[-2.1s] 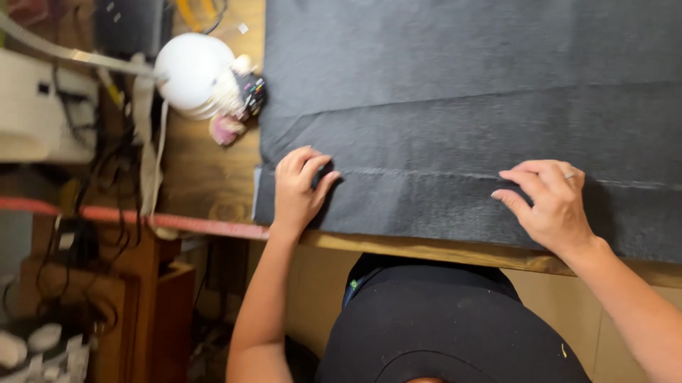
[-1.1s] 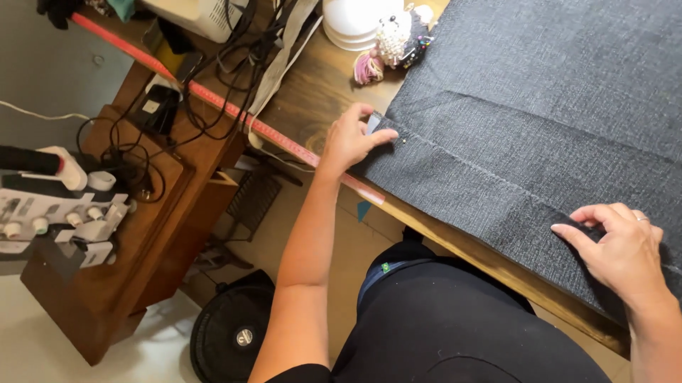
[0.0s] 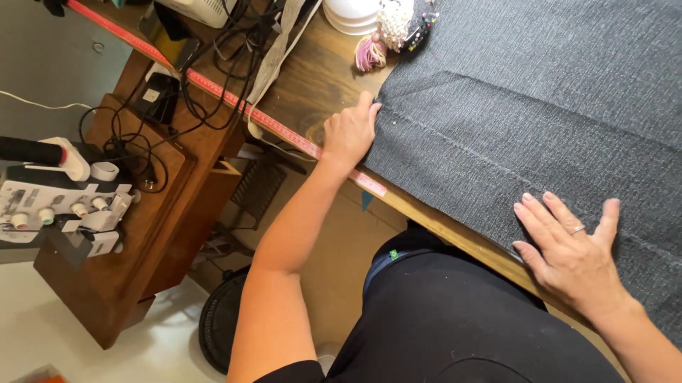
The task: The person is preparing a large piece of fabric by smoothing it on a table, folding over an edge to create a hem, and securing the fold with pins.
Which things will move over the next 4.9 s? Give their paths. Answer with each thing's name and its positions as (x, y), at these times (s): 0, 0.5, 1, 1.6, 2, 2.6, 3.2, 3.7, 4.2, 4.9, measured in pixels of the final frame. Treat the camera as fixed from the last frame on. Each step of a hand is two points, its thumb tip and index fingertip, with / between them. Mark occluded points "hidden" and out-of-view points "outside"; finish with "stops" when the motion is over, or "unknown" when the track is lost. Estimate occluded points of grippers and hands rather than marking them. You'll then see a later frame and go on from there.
large dark gray fabric: (543, 122) (544, 119) (543, 127) (528, 128) (530, 133) (533, 135) (533, 137) stops
left hand: (377, 106)/(365, 110) (378, 102)/(367, 109) (426, 166)/(442, 135) (420, 207)/(441, 132) (419, 205)/(440, 131) (430, 180)/(442, 129) (421, 177)/(440, 132) (420, 158)/(441, 138) (416, 145)/(432, 119) (424, 145)/(433, 111)
right hand: (515, 239)/(517, 206) (407, 228)/(405, 180) (408, 224)/(406, 182) (448, 213)/(468, 165) (498, 178)/(511, 170) (512, 176)/(518, 169) (509, 189)/(520, 189) (513, 180)/(523, 175) (519, 181)/(527, 184) (536, 194)/(549, 191)

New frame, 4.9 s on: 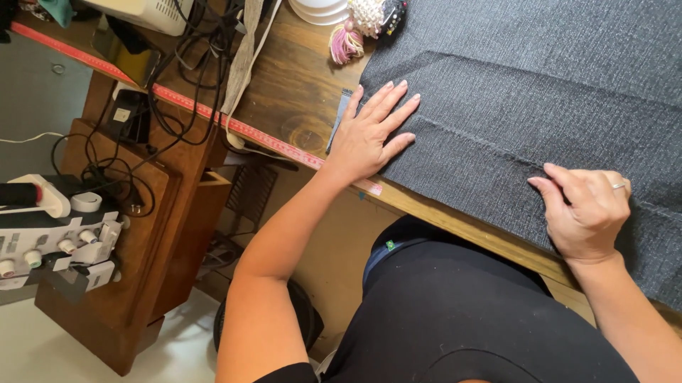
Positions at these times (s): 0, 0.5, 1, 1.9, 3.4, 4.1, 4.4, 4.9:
large dark gray fabric: (522, 117) (518, 117) (519, 120) (518, 123) (520, 130) (513, 126) (518, 126) (532, 128)
left hand: (412, 136)/(417, 99) (404, 108)/(404, 101) (418, 129)/(410, 104) (415, 138)/(429, 137) (435, 181)/(443, 137) (431, 176)/(451, 137) (430, 187)/(447, 135) (455, 185)/(480, 165)
right hand: (534, 173)/(548, 169) (540, 182)/(563, 180) (546, 178)/(561, 184) (463, 206)/(467, 165) (466, 222)/(464, 203) (454, 207)/(427, 192) (473, 224)/(445, 206) (474, 233)/(455, 209)

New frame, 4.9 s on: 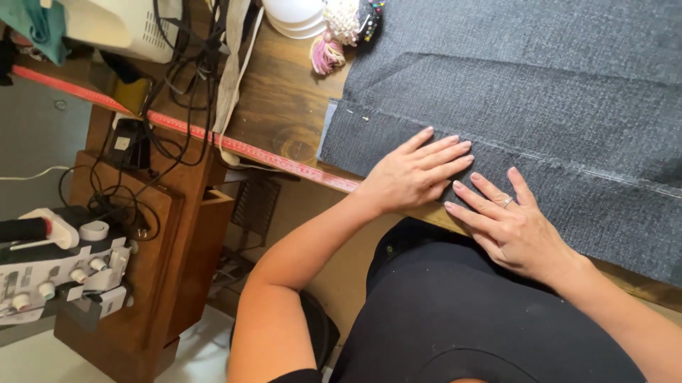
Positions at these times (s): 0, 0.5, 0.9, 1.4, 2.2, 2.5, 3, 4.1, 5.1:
large dark gray fabric: (517, 117) (519, 114) (520, 112) (510, 113) (502, 93) (498, 85) (501, 86) (500, 98) (590, 116)
sewing pin: (364, 117) (364, 117) hidden hidden (358, 121) (369, 140) (390, 175) (424, 190) (552, 227)
left hand: (447, 181)/(470, 159) (442, 209)/(449, 137) (398, 154)/(378, 105) (394, 142)/(374, 101) (359, 120)/(329, 101) (340, 110)/(333, 118) (336, 111)/(332, 119) (396, 142)/(388, 131) (406, 186)/(386, 130)
right hand: (471, 228)/(449, 205) (466, 240)/(489, 170) (488, 190)/(502, 157) (496, 158)/(512, 157) (370, 127)/(373, 123) (367, 121)/(373, 121) (411, 165)/(416, 165) (444, 171)/(458, 168) (549, 215)/(559, 216)

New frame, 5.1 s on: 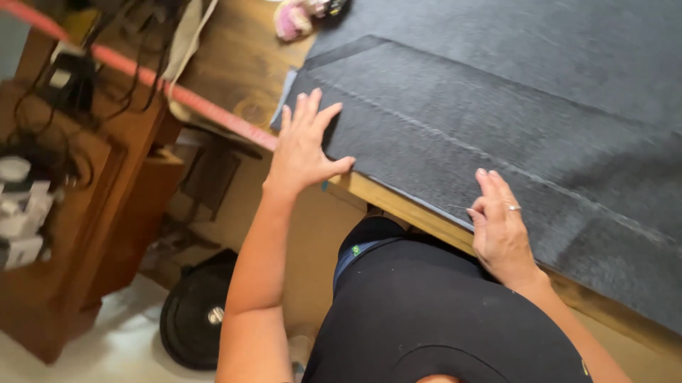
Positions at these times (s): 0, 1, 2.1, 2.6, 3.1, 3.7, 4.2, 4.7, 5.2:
large dark gray fabric: (511, 122) (524, 119) (537, 129) (513, 128) (498, 128) (481, 123) (478, 98) (473, 87) (474, 68)
sewing pin: (460, 209) (457, 197) (505, 168) (500, 173) (454, 176) hidden hidden (386, 125) (352, 102)
left hand: (351, 166)/(339, 108) (341, 115)/(361, 109) (400, 143)/(393, 111) (400, 146)/(383, 120) (397, 136)/(400, 139) (425, 185)/(409, 124) (425, 190)/(382, 110) (338, 119)/(298, 85) (339, 121)/(306, 105)
right hand: (468, 207)/(476, 209) (471, 199)/(479, 199) (530, 176)/(511, 179) (526, 180)/(505, 183) (473, 180)/(456, 184) (430, 204)/(459, 159) (417, 139)/(411, 135) (393, 126)/(389, 125) (362, 101)/(357, 104)

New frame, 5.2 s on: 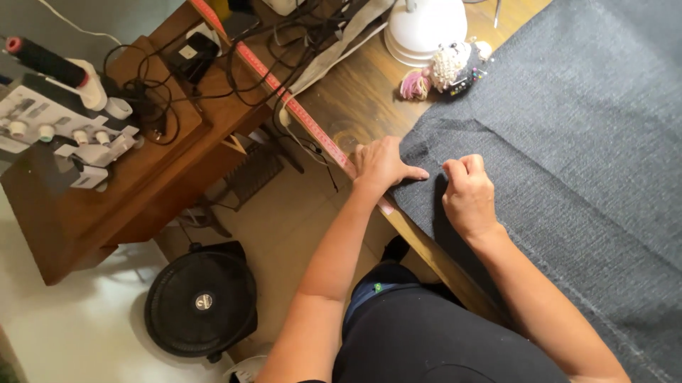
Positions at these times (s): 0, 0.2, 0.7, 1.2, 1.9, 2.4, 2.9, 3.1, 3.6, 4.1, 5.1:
large dark gray fabric: (570, 181) (570, 175) (579, 170) (578, 166) (552, 179) (552, 191) (600, 232) (600, 232) outside outside (670, 297)
left hand: (427, 178)/(400, 152) (428, 173)/(413, 155) (428, 164)/(418, 154) (439, 162)/(433, 151) (398, 144)/(382, 123) (395, 135)/(386, 126) (442, 233)/(456, 165) (443, 230)/(456, 164) (543, 355)/(562, 305) (577, 382)/(585, 315) outside
right hand: (454, 169)/(448, 170) (450, 169)/(441, 165) (443, 161)/(445, 159) (450, 160)/(451, 156) (418, 224)/(429, 184) (417, 236)/(417, 198) (462, 280)/(506, 235) (514, 309)/(575, 281) outside outside outside

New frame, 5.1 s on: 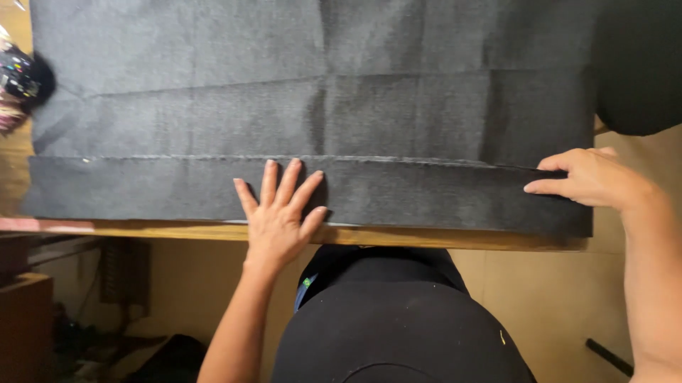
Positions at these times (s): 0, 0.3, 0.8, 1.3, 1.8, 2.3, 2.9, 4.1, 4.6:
large dark gray fabric: (314, 101) (337, 106) (355, 114) (471, 108) (524, 111) (535, 100) (546, 99) (544, 95) (474, 118)
left hand: (324, 210)/(319, 174) (333, 210)/(324, 174) (357, 219)/(343, 191) (494, 215)/(452, 210) (608, 232)/(590, 238) (588, 208)/(572, 218) (595, 207)/(590, 219) (578, 225)/(577, 222) (568, 218)/(564, 224)
right hand: (528, 186)/(541, 170) (582, 178)/(618, 183) (595, 167)/(596, 175) (584, 165)/(587, 175) (590, 171)/(589, 176) (615, 183)/(600, 180) (615, 190)/(610, 186) (548, 209)/(539, 197) (435, 254)/(393, 216)

